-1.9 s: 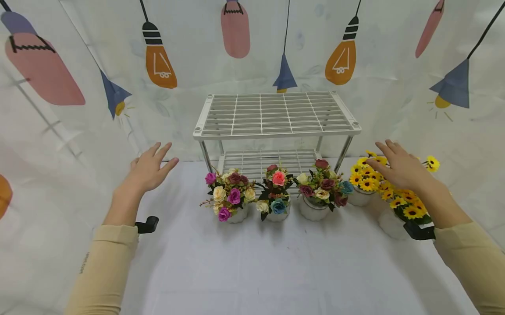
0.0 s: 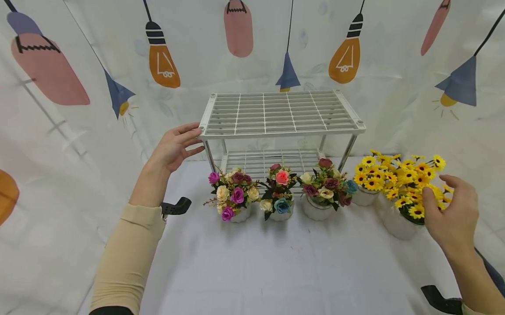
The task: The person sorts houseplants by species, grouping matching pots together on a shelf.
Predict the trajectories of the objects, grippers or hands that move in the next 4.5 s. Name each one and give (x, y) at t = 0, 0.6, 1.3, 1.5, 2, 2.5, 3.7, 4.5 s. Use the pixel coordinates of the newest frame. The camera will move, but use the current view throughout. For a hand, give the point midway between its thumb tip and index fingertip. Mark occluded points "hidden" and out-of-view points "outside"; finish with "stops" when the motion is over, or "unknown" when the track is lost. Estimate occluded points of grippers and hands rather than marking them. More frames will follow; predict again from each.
yellow sunflowers in white ribbed pot: (411, 207) (411, 207) (416, 205) (416, 206) (416, 206) (421, 197) (411, 150) (358, 114)
right hand: (433, 183) (460, 221) (413, 215) (409, 217) (408, 216) (412, 209) (402, 158) (349, 123)

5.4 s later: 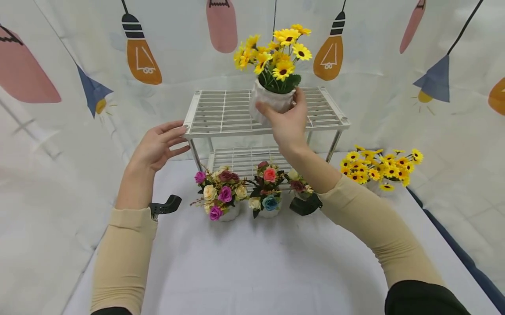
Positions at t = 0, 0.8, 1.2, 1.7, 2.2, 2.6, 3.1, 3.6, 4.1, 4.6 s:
yellow sunflowers in white ribbed pot: (275, 77) (225, 73) (213, 76) stops
right hand: (261, 90) (218, 82) (206, 85) (208, 84) (221, 88) (247, 99) (298, 123) (337, 152) (361, 185) (357, 192)

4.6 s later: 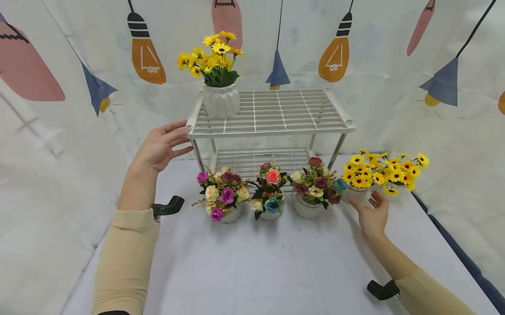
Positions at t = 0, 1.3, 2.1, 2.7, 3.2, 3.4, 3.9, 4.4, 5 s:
yellow sunflowers in twine-trimmed white pot: (358, 179) (359, 180) (377, 172) (391, 155) (394, 139) (382, 123) (340, 96) (303, 83) (276, 77)
right hand: (360, 195) (357, 187) (372, 174) (386, 158) (385, 139) (371, 127) (326, 102) (289, 88) (266, 79)

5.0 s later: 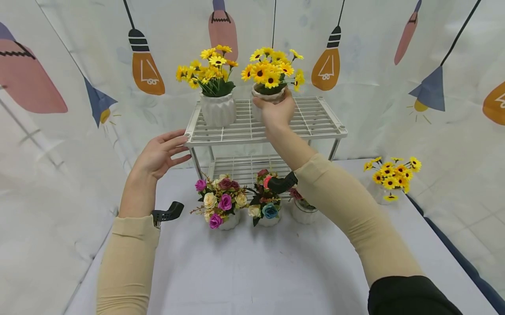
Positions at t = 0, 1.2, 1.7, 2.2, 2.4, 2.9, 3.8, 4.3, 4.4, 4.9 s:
right hand: (261, 88) (273, 95) (317, 113) (347, 132) (354, 149) (363, 188) (390, 192) (386, 187) stops

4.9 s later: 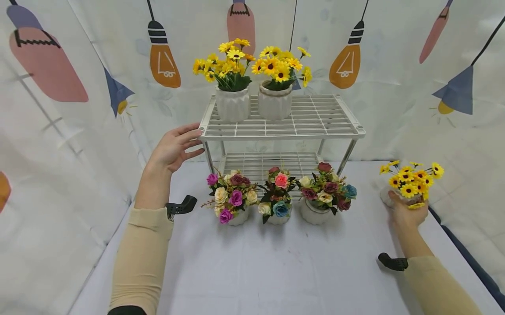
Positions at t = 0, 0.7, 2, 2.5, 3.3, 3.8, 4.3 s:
yellow sunflowers with drooping bloom in white pot: (407, 186) (411, 177) (407, 118) (389, 93) (340, 81) (325, 81) (324, 81)
right hand: (404, 192) (405, 184) (403, 121) (386, 96) (330, 85) (315, 83) (315, 86)

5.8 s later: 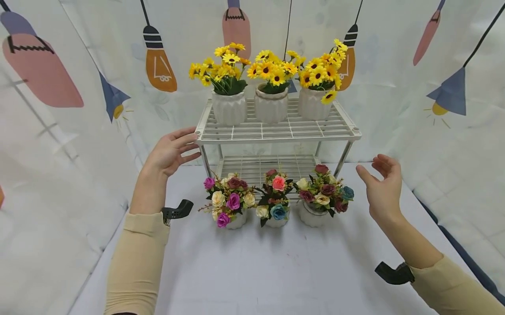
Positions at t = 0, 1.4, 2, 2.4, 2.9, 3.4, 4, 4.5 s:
burgundy, cream and blue roses in white pot: (319, 197) (319, 197) (319, 197) (320, 197) (326, 195) (323, 181) (314, 169) (314, 165)
right hand: (365, 160) (330, 213) (316, 206) (314, 205) (318, 203) (315, 188) (308, 175) (307, 173)

